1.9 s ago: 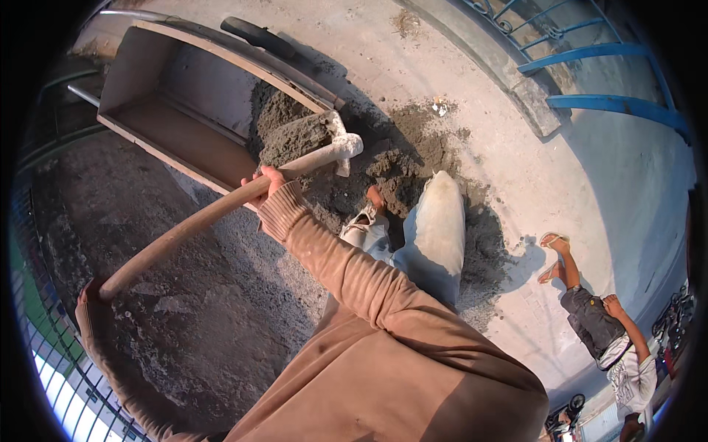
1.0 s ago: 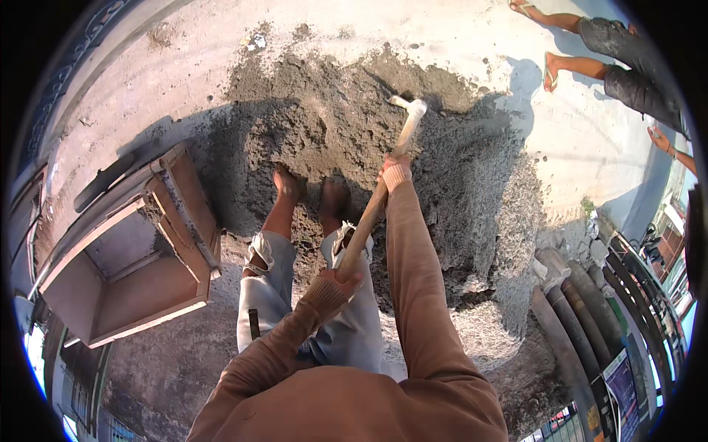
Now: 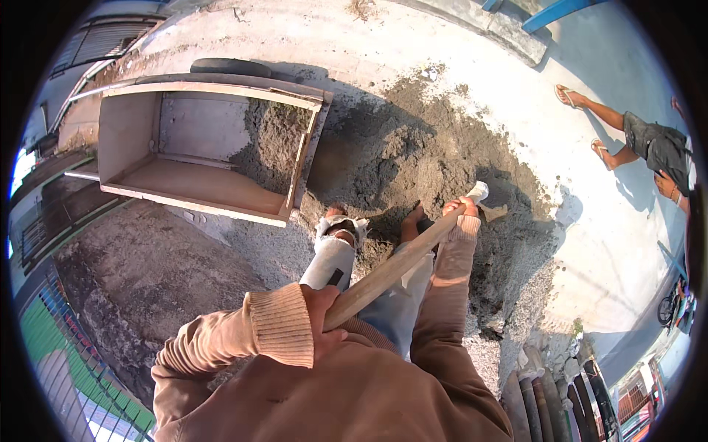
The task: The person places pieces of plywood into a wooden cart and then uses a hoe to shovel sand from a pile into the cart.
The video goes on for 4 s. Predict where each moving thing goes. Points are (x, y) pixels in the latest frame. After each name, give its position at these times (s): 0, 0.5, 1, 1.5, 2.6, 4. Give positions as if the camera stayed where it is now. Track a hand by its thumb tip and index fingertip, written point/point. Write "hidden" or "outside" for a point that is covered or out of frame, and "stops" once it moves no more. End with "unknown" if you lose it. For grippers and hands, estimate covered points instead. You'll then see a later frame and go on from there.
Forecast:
hoe with wooden handle: (431, 236) (259, 197) (403, 144) (377, 186) (408, 144) (252, 189)
left hand: (338, 337)/(325, 308) (179, 297)/(173, 292) (374, 210)/(361, 207) (349, 236)/(335, 238) (372, 230)/(362, 226) (143, 274)/(138, 262)
right hand: (459, 194)/(459, 202) (261, 174)/(270, 175) (414, 114)/(418, 117) (389, 166)/(390, 170) (422, 107)/(428, 109) (238, 180)/(244, 184)

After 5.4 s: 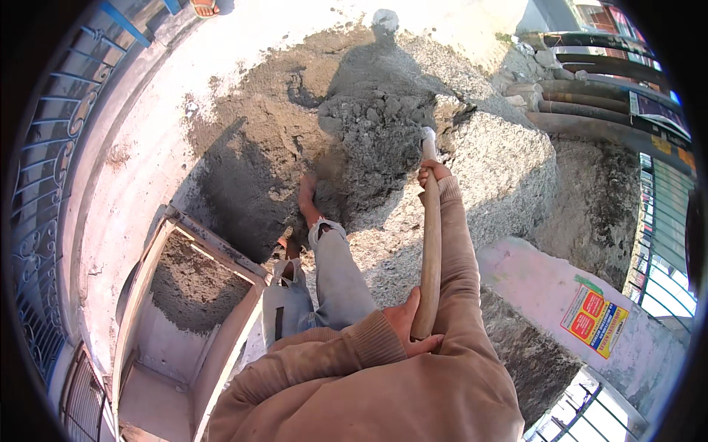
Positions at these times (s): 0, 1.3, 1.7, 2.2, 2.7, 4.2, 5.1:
hoe with wooden handle: (431, 204) (366, 135) (344, 183) (325, 222) (223, 371) (258, 276) (313, 125)
left hand: (438, 339)/(414, 286) (320, 244)/(309, 236) (341, 255)/(321, 255) (321, 331)/(295, 317) outside (253, 400)/(238, 395) (315, 188)/(303, 200)
right hand: (422, 163)/(423, 164) (370, 83)/(381, 86) (360, 151)/(363, 155) (329, 180)/(332, 185) (210, 368)/(214, 359) (265, 215)/(270, 219) (304, 91)/(312, 88)

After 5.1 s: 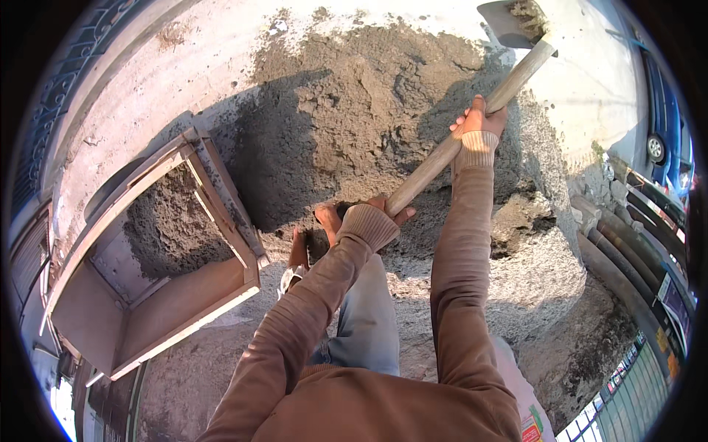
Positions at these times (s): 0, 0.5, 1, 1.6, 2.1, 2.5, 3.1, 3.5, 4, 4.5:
hoe with wooden handle: (451, 147) (387, 195) (172, 378) (332, 321) (398, 246) (401, 285) (164, 399) outside (378, 212) (317, 299)
left hand: (404, 219)/(377, 218) (380, 305)/(344, 296) outside (275, 386)/(264, 368) (383, 316)/(370, 305) (386, 410)/(367, 390) outside (243, 416)/(235, 411) (340, 291)/(329, 277) (274, 375)/(270, 370)
right hand: (468, 99)/(476, 102) (390, 147)/(389, 157) (214, 264)/(222, 264) (406, 286)/(435, 223) (400, 211)/(403, 214) (410, 217)/(406, 224) (152, 374)/(158, 368) unknown

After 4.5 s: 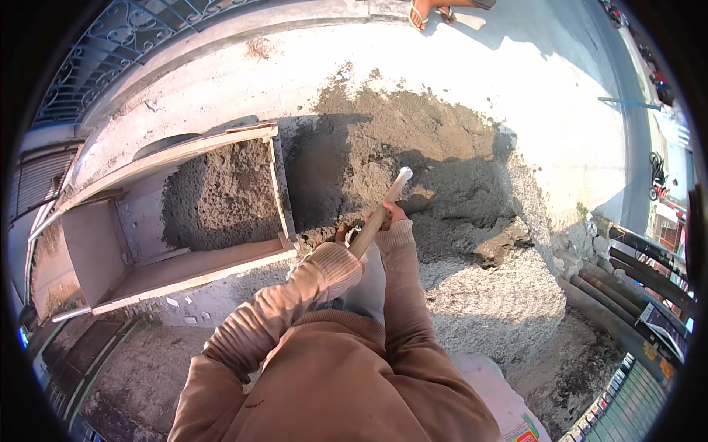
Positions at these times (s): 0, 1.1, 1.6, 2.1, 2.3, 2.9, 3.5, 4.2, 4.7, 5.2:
hoe with wooden handle: (378, 218) (368, 181) (393, 149) (385, 201) (362, 223) (204, 307) (448, 130) (425, 155) (331, 222) (219, 253)
left hand: (344, 257)/(337, 258) (296, 305)/(286, 295) (378, 208)/(372, 203) (373, 249)/(361, 243) (314, 316)/(294, 308) (180, 385)/(176, 384) (381, 240)/(378, 228) (445, 175)/(429, 181) (274, 318)/(256, 312) (168, 366)/(162, 366)
right hand: (383, 198)/(378, 204) (392, 112)/(403, 107) (384, 149)/(384, 157) (390, 178)/(384, 188) (389, 181)/(382, 192) (201, 276)/(212, 270) (478, 80)/(476, 84) (418, 138)/(417, 144) (360, 174)/(357, 183) (215, 231)/(224, 230)

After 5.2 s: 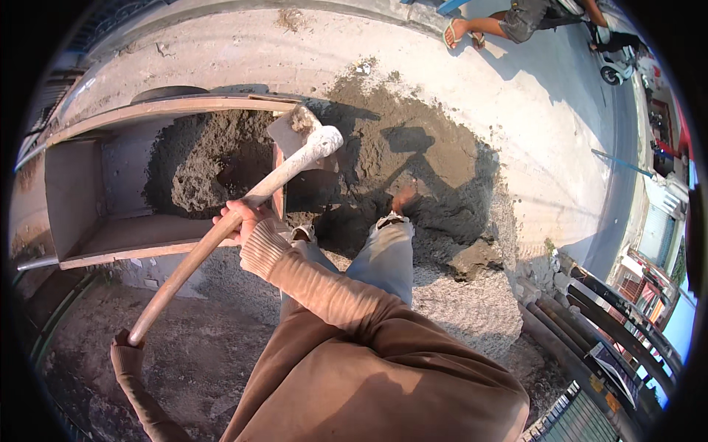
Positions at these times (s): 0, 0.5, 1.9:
hoe with wooden handle: (230, 221) (458, 128) (394, 177)
left hand: (145, 339)/(138, 337) (433, 185)/(421, 187) (411, 213)/(391, 222)
right hand: (239, 197)/(245, 198) (460, 112)/(458, 114) (388, 166)/(386, 170)

